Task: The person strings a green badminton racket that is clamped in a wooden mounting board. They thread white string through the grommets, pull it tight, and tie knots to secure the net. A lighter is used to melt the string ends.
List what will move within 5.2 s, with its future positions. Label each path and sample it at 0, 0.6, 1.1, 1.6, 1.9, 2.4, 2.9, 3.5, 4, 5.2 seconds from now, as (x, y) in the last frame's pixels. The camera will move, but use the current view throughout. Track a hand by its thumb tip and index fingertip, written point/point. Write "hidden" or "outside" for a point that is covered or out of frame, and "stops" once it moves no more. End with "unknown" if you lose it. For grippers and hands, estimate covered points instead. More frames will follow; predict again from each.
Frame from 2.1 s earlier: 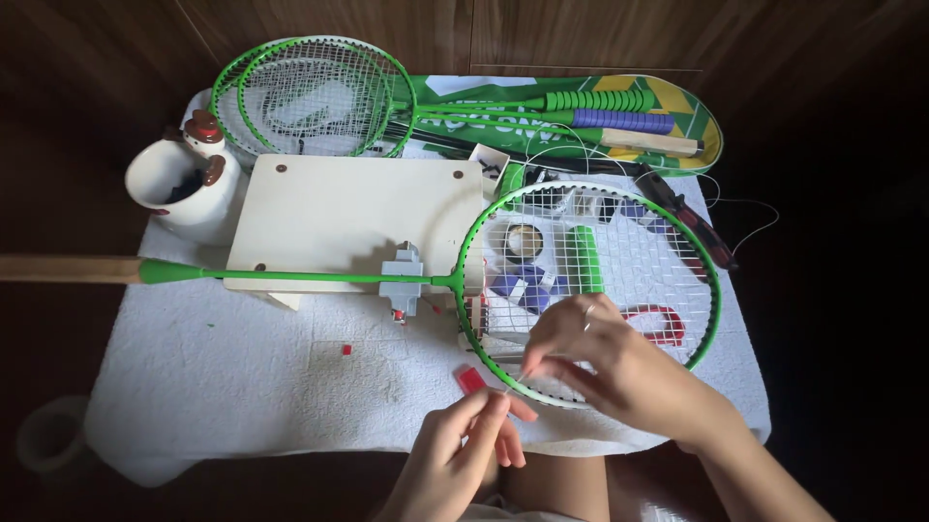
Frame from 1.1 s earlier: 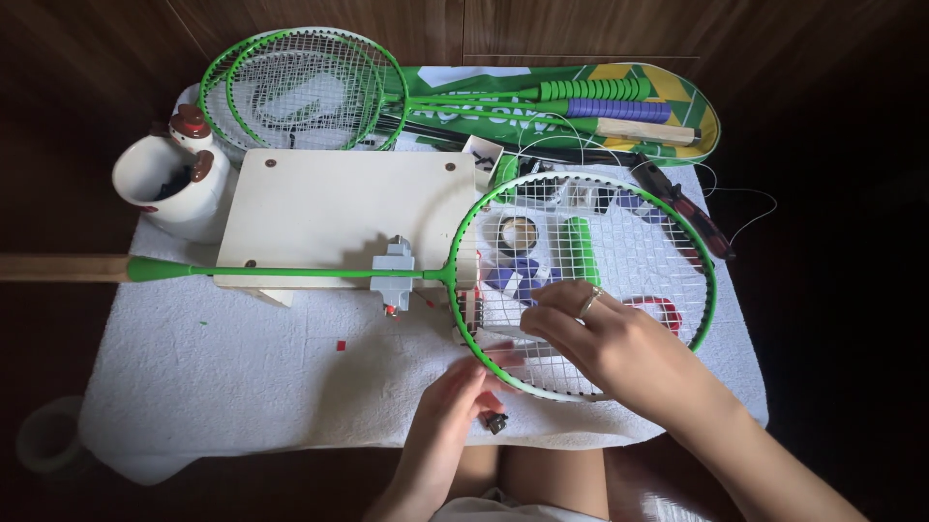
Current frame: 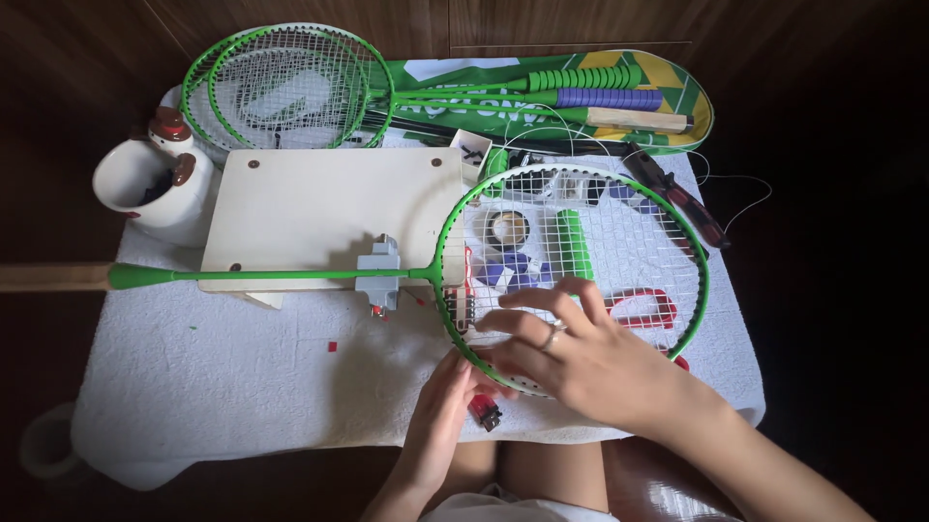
white racket string: (483, 360) (523, 437) (541, 423) (546, 439) (533, 407) (517, 376) (514, 376) (511, 383) (505, 385) (500, 375)
left hand: (458, 363)/(496, 356) (510, 429)/(525, 437) (535, 440)/(542, 447) (555, 468)/(559, 476) (526, 441)/(534, 454) (511, 416)/(530, 428) (510, 410)/(531, 423) (488, 404)/(493, 391) (502, 396)/(505, 415) (488, 383)/(511, 403)
right hand: (537, 376)/(509, 358) (521, 462)/(526, 459) (621, 436)/(634, 435) (577, 451)/(551, 423) (550, 397)/(540, 387) (554, 358)/(529, 339) (543, 363)/(520, 342) (537, 386)/(521, 370) (540, 396)/(515, 371) (574, 390)/(516, 352)

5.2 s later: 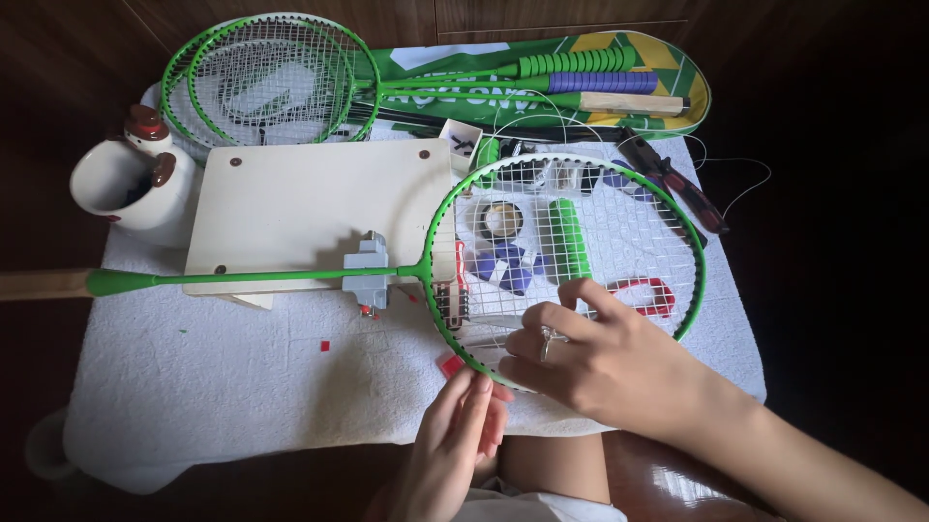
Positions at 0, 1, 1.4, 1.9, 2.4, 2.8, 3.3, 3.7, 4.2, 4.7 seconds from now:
right hand: (567, 387)/(508, 351) (527, 374)/(523, 351) (530, 376)/(516, 344) (525, 370)/(529, 352) (521, 376)/(522, 353) (523, 367)/(527, 348) (528, 372)/(520, 353) (524, 374)/(525, 355) (526, 370)/(526, 348) (538, 374)/(504, 354)

